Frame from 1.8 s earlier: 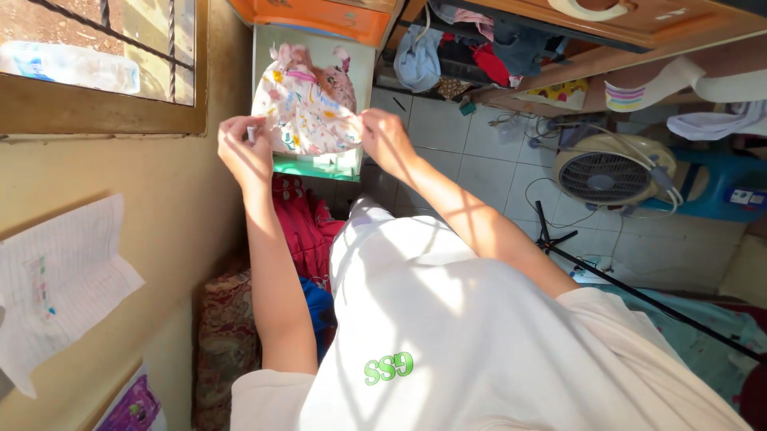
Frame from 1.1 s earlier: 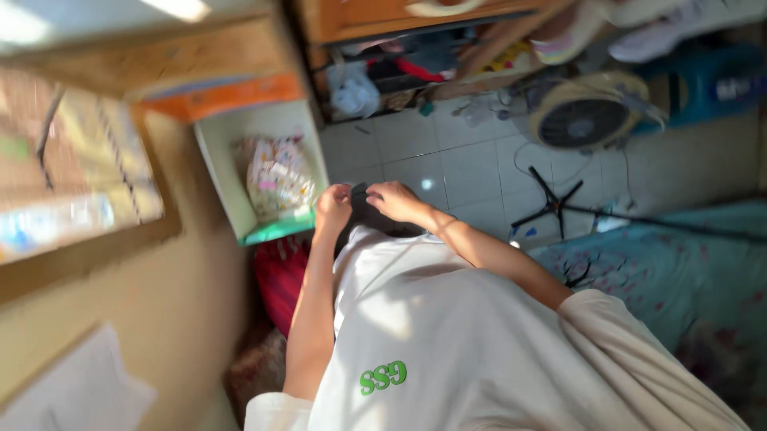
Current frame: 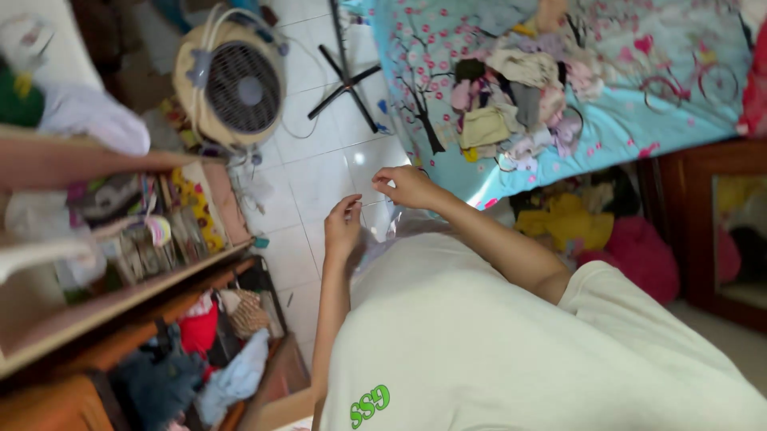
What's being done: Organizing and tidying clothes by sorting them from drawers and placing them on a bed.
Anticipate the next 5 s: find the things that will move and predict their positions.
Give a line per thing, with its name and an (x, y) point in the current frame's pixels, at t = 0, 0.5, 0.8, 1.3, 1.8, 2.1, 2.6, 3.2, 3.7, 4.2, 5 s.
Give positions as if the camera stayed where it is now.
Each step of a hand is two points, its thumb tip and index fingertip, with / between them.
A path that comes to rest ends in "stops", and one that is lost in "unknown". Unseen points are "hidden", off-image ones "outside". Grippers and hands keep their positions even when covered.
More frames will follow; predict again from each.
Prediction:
gray sock: (525, 103) (525, 103) (525, 103) (525, 103) (600, 56) (632, 64) (600, 94) stops
coral pink patterned sock: hidden hidden hidden hidden (566, 79) (566, 79) (550, 83) (543, 120) (493, 159) (484, 125) (511, 76)
navy blue sock: hidden hidden hidden hidden (557, 66) (557, 66) (557, 66) (557, 66) (524, 76) (588, 52) (476, 124)
left hand: (356, 204)/(357, 195) (371, 156)/(375, 150) (415, 137)/(419, 132) (509, 150)/(509, 144) (513, 147)/(511, 142) (518, 145)/(515, 140) (517, 149)/(514, 144) (545, 143)/(526, 117) (519, 136)/(515, 143) (513, 105)/(507, 108) (458, 121)/(457, 130)
right hand: (374, 187)/(374, 183) (444, 168)/(448, 160) (491, 165)/(494, 161) (521, 140)/(526, 134) (619, 72)/(609, 72) (637, 81)/(624, 84) (543, 105)/(542, 93) (582, 110)/(570, 118) (513, 98)/(517, 90) (592, 63)/(593, 62) (484, 109)/(481, 101)

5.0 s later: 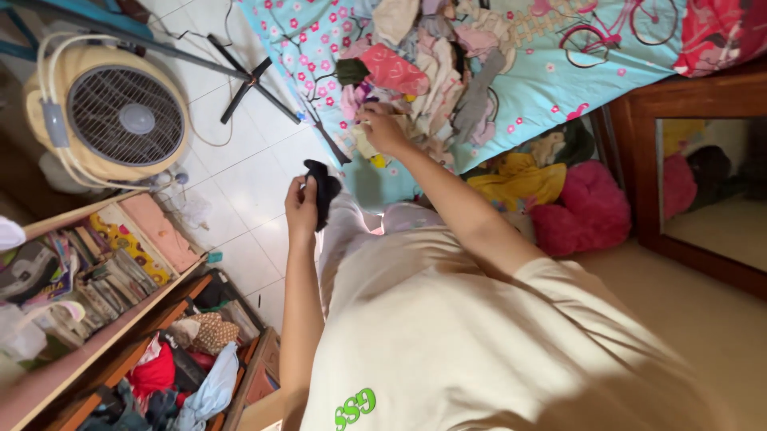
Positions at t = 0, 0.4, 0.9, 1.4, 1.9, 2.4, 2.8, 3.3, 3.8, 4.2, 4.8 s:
navy blue sock: (321, 192) (293, 192) (352, 201) (436, 252) (436, 256) (429, 284) (394, 257) (421, 290) (409, 274) (372, 280) (376, 300)
navy blue sock: hidden (374, 100) (450, 154) (456, 207) (456, 202) (450, 210) (409, 219) (418, 232) (403, 225) (473, 239) (459, 247)
left hand: (311, 179)/(316, 185) (276, 202)/(280, 197) (366, 180)/(364, 153) (441, 205)/(424, 185) (443, 217)/(431, 194) (441, 238)/(441, 214) (388, 203)/(396, 205) (390, 214)/(424, 206) (375, 224)/(406, 208) (346, 247)/(341, 203) (368, 265)/(350, 236)
right hand: (366, 126)/(363, 117) (390, 104)/(387, 101) (475, 135)/(462, 131) (477, 213)/(467, 191) (469, 182)/(468, 176) (462, 158)/(454, 160) (423, 222)/(418, 196) (438, 216)/(421, 194) (430, 221)/(435, 211) (510, 181)/(501, 169) (413, 202)/(402, 204)

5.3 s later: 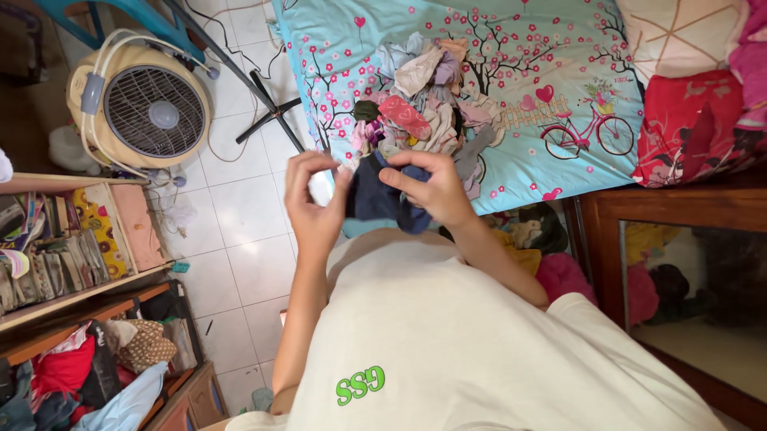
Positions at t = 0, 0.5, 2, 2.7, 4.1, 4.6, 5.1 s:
navy blue sock: (373, 192) (379, 175) (370, 166) (402, 224) (431, 192) (370, 192) (366, 213)
navy blue sock: (413, 206) (411, 196) (394, 192) (399, 187) (360, 166) (408, 195) (380, 198)
left hand: (353, 177)/(343, 165) (376, 176)/(373, 192) (371, 194)/(356, 181) (367, 196)/(374, 175) (302, 188)/(296, 187) (386, 205)/(363, 177) (373, 212)/(375, 197)
right hand: (383, 181)/(382, 174) (385, 200)/(383, 177) (397, 180)/(410, 177) (410, 171)/(415, 174) (447, 124)/(436, 126) (424, 161)/(413, 141) (380, 238)/(363, 185)

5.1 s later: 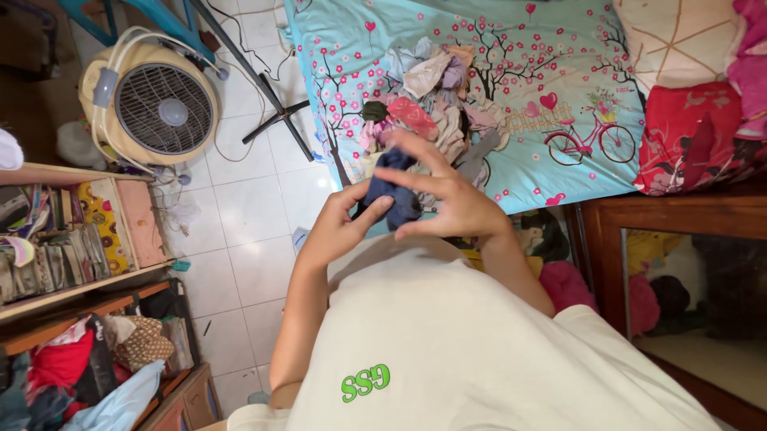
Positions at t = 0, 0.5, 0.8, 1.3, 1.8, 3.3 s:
navy blue sock: (382, 201) (262, 211) (200, 224) (172, 266) (65, 253) outside
navy blue sock: (397, 187) (282, 179) (215, 199) (177, 257) (58, 235) outside
left hand: (388, 202)/(390, 188) (270, 214)/(250, 194) (203, 216)/(177, 199) (177, 264)/(166, 243) (69, 230)/(74, 231) outside
right hand: (397, 225)/(382, 171) (292, 159)/(277, 155) (223, 178)/(221, 180) (191, 260)/(183, 237) (71, 225)/(59, 212) outside

